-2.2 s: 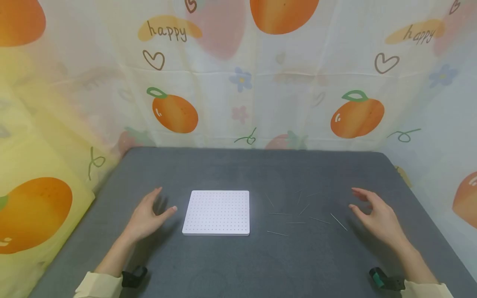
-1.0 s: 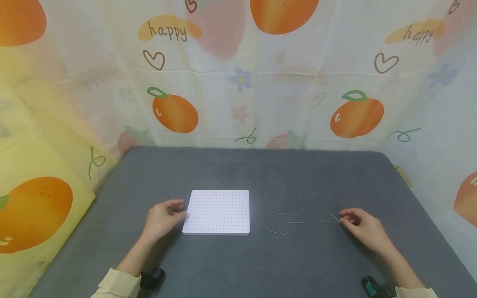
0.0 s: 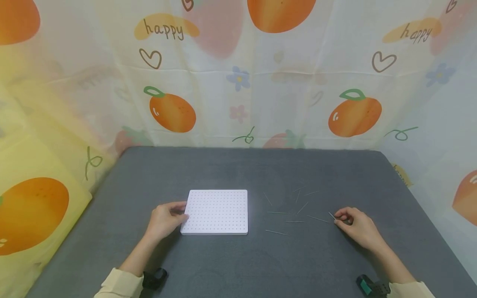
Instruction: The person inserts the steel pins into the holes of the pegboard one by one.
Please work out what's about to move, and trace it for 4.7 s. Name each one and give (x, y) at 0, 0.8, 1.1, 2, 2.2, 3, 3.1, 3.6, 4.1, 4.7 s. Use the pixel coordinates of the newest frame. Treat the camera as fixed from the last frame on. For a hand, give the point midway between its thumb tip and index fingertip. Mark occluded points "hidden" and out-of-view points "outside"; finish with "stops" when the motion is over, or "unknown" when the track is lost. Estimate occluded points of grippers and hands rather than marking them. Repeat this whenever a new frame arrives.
steel pin: (335, 219) (333, 217) (333, 218) (334, 215) (334, 213) (324, 205) (322, 204) (310, 201) (297, 197) (275, 195)
right hand: (330, 218) (330, 218) (330, 218) (331, 216) (330, 212) (321, 202) (319, 201) (309, 198) (294, 196) (273, 195)

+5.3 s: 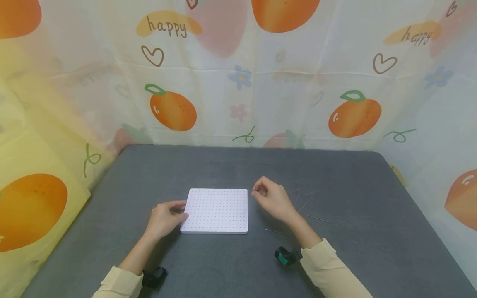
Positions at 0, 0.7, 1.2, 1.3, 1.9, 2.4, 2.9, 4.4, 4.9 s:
steel pin: (252, 193) (237, 195) (224, 199) (221, 200) (211, 206) (206, 208) stops
right hand: (250, 192) (234, 192) (222, 196) (219, 196) (209, 203) (204, 206) (202, 207) (213, 204) (220, 206)

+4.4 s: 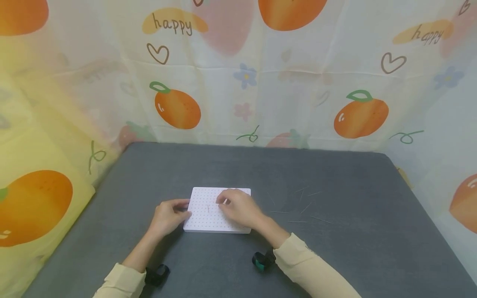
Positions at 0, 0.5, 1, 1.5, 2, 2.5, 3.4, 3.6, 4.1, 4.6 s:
right hand: (216, 203) (224, 205) (244, 203) (273, 199) (298, 200) (310, 207) (316, 216) stops

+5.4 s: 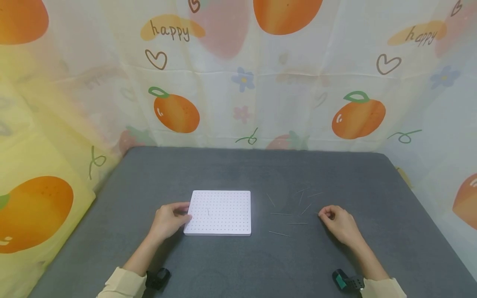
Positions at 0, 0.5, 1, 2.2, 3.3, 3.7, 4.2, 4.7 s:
steel pin: (317, 214) (314, 207) (300, 201) (267, 198) (236, 200) (228, 201) (221, 202) (216, 202)
right hand: (315, 214) (311, 206) (298, 201) (264, 196) (233, 198) (226, 200) (219, 199) (215, 200)

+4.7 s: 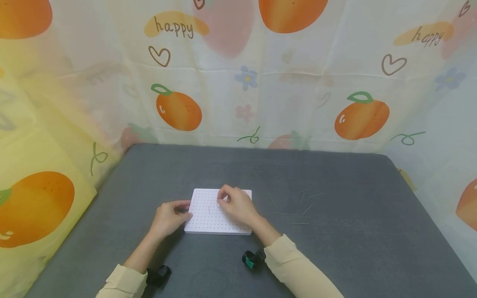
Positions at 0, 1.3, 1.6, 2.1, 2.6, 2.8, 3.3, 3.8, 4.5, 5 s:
right hand: (216, 199) (212, 201) (213, 200) (224, 200) (242, 201) (250, 200) (272, 195) (289, 193) (305, 190) (309, 192)

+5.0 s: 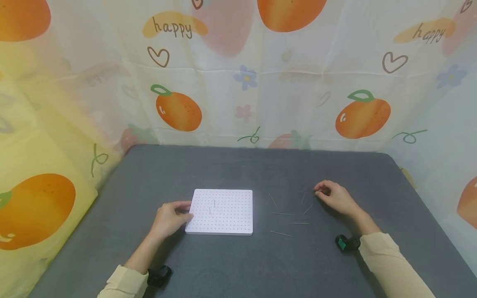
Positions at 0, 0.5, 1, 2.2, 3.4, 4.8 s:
steel pin: (317, 195) (317, 194) (316, 194) (318, 184) (294, 184) (254, 192)
right hand: (310, 191) (313, 194) (313, 195) (314, 186) (291, 183) (253, 191)

